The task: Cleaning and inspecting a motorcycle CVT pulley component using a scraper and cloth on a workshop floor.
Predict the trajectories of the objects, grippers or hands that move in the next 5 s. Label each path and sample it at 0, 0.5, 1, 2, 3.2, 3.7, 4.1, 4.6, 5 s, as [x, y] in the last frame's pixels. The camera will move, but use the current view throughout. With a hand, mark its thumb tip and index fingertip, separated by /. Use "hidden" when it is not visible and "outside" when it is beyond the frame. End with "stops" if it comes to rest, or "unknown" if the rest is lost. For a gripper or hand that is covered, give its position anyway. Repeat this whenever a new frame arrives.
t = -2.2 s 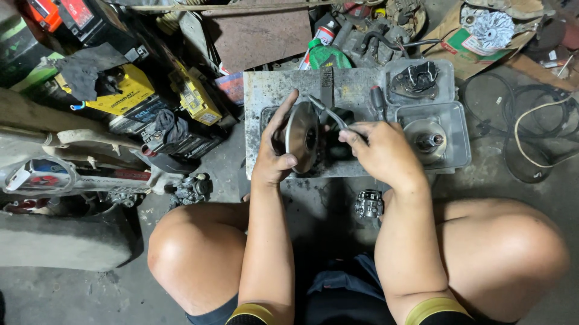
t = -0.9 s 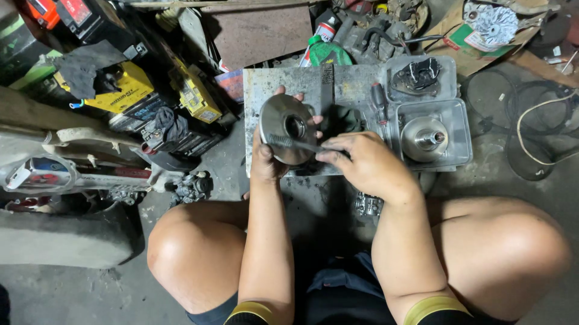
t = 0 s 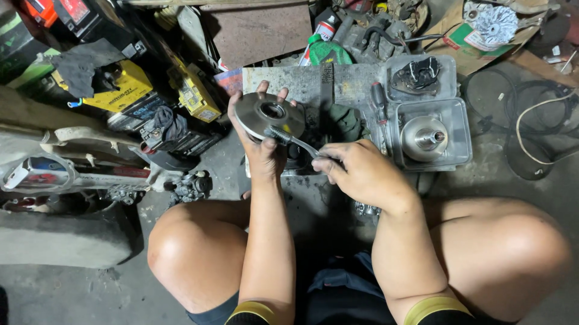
round metal CVT pulley half: [270, 116] [262, 116] [264, 118] [271, 126] [276, 129] [280, 131] [284, 131] [294, 132] [296, 131]
grey cleaning toothbrush: [304, 146] [299, 149] [303, 145] [325, 134] [330, 126] [330, 129] [326, 125] [317, 129] [318, 123]
left hand: [276, 142]/[236, 92] [271, 139]/[227, 104] [267, 139]/[229, 100] [255, 149]/[253, 93] [264, 151]/[267, 90] [268, 151]/[273, 88] [273, 151]/[280, 86] [278, 158]/[287, 91] [284, 161]/[289, 91]
right hand: [322, 164]/[321, 172] [317, 167]/[313, 159] [323, 161]/[318, 157] [337, 143]/[334, 136] [347, 139]/[346, 134] [341, 143]/[339, 139] [340, 140]/[336, 139] [332, 143]/[327, 143] [331, 141]/[330, 142]

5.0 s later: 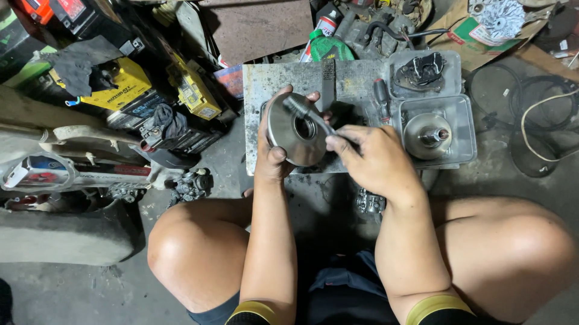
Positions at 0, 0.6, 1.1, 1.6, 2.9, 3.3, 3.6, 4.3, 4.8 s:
round metal CVT pulley half: [297, 129] [291, 127] [290, 128] [290, 128] [291, 124] [293, 125] [292, 125] [283, 121] [280, 118]
grey cleaning toothbrush: [319, 121] [330, 115] [323, 119] [320, 116] [300, 131] [319, 110] [321, 110] [331, 109] [324, 112]
left hand: [284, 159]/[290, 88] [277, 157]/[277, 88] [276, 154]/[277, 84] [272, 154]/[280, 84] [276, 152]/[280, 82] [278, 150]/[281, 82] [279, 153]/[278, 83] [268, 144]/[267, 79] [268, 145]/[263, 82]
right hand: [332, 139]/[331, 140] [339, 132]/[343, 133] [333, 133]/[331, 141] [333, 128]/[329, 145] [320, 142]/[316, 143] [331, 128]/[327, 113] [333, 131]/[324, 125] [339, 126]/[332, 112] [330, 130]/[324, 118]

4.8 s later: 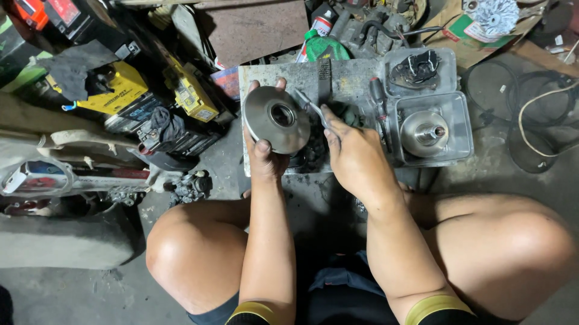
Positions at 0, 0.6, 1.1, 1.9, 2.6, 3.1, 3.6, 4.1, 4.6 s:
round metal CVT pulley half: [276, 120] [267, 117] [271, 117] [279, 121] [282, 126] [289, 128] [291, 131] [290, 128] [278, 121]
grey cleaning toothbrush: [319, 113] [305, 114] [313, 114] [334, 108] [324, 112] [310, 124] [318, 115] [320, 114] [321, 135]
left hand: [264, 147]/[258, 84] [259, 141]/[266, 85] [256, 137]/[272, 83] [246, 137]/[277, 91] [247, 124]/[286, 91] [246, 123]/[291, 96] [253, 136]/[290, 95] [259, 130]/[281, 94] [248, 138]/[272, 84]
right hand: [325, 131]/[319, 119] [323, 134]/[307, 113] [334, 131]/[315, 118] [353, 125]/[341, 119] [338, 130]/[330, 117] [325, 137]/[318, 129] [331, 136]/[323, 120] [329, 135]/[323, 119] [341, 153]/[333, 144]

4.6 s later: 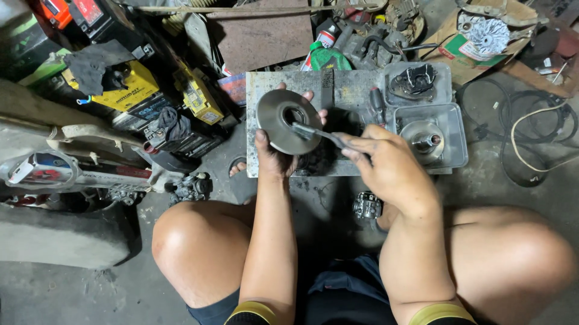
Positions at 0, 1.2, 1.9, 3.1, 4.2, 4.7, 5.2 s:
round metal CVT pulley half: [289, 122] [285, 115] [283, 123] [304, 132] stops
grey cleaning toothbrush: [330, 136] [326, 143] [336, 129] [320, 129] [322, 136] [324, 129] [335, 126]
left hand: [262, 135]/[285, 88] [282, 138]/[255, 86] [260, 133]/[267, 85] [267, 144]/[305, 93] [261, 139]/[313, 97] [262, 137]/[313, 96] [259, 124]/[312, 106]
right hand: [349, 154]/[342, 146] [342, 167]/[335, 157] [354, 146]/[346, 137] [332, 148]/[323, 134] [338, 157]/[332, 150] [337, 147]/[332, 142] [346, 145]/[345, 139]

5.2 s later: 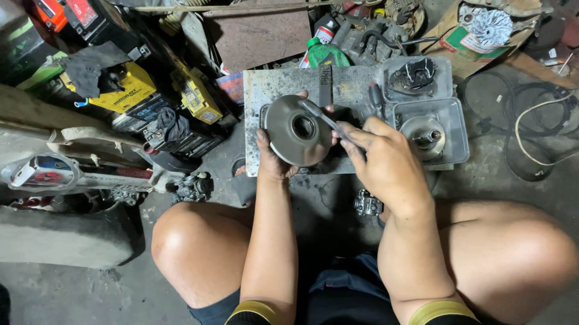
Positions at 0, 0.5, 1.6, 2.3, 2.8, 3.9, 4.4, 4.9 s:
grey cleaning toothbrush: [331, 123] [344, 121] [327, 124] [335, 120] [332, 120] [346, 121] [342, 123] [341, 116]
left hand: [253, 123]/[308, 102] [252, 132]/[302, 93] [261, 129]/[310, 101] [264, 125]/[313, 104] [267, 122]/[316, 105] [280, 138]/[308, 112] [279, 139]/[301, 88] [277, 140]/[294, 87]
right hand: [342, 142]/[341, 136] [355, 139]/[354, 130] [339, 140]/[335, 134] [343, 132]/[342, 127] [338, 135]/[338, 121] [354, 142]/[357, 131] [345, 147]/[348, 134] [339, 138]/[345, 129]

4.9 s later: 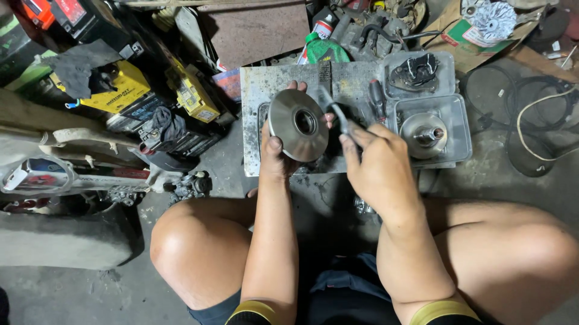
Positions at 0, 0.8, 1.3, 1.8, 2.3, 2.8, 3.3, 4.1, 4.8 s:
round metal CVT pulley half: [299, 125] [295, 123] [292, 121] [292, 120] [291, 121] [288, 121] [286, 115] [268, 114] [270, 122]
grey cleaning toothbrush: [341, 116] [328, 125] [338, 126] [332, 122] [330, 123] [334, 123] [308, 152] [314, 148] [336, 118]
left hand: [275, 140]/[293, 84] [268, 140]/[286, 85] [265, 136]/[278, 87] [264, 140]/[279, 87] [264, 141]/[282, 86] [262, 143]/[282, 89] [261, 141]/[285, 84] [255, 144]/[284, 88] [251, 145]/[284, 89]
right hand: [339, 138]/[346, 128] [334, 150]/[334, 135] [345, 151]/[346, 135] [337, 148]/[338, 133] [337, 145]/[337, 130] [341, 146]/[342, 131] [320, 178]/[317, 168] [328, 170]/[323, 160] [347, 137]/[344, 121]

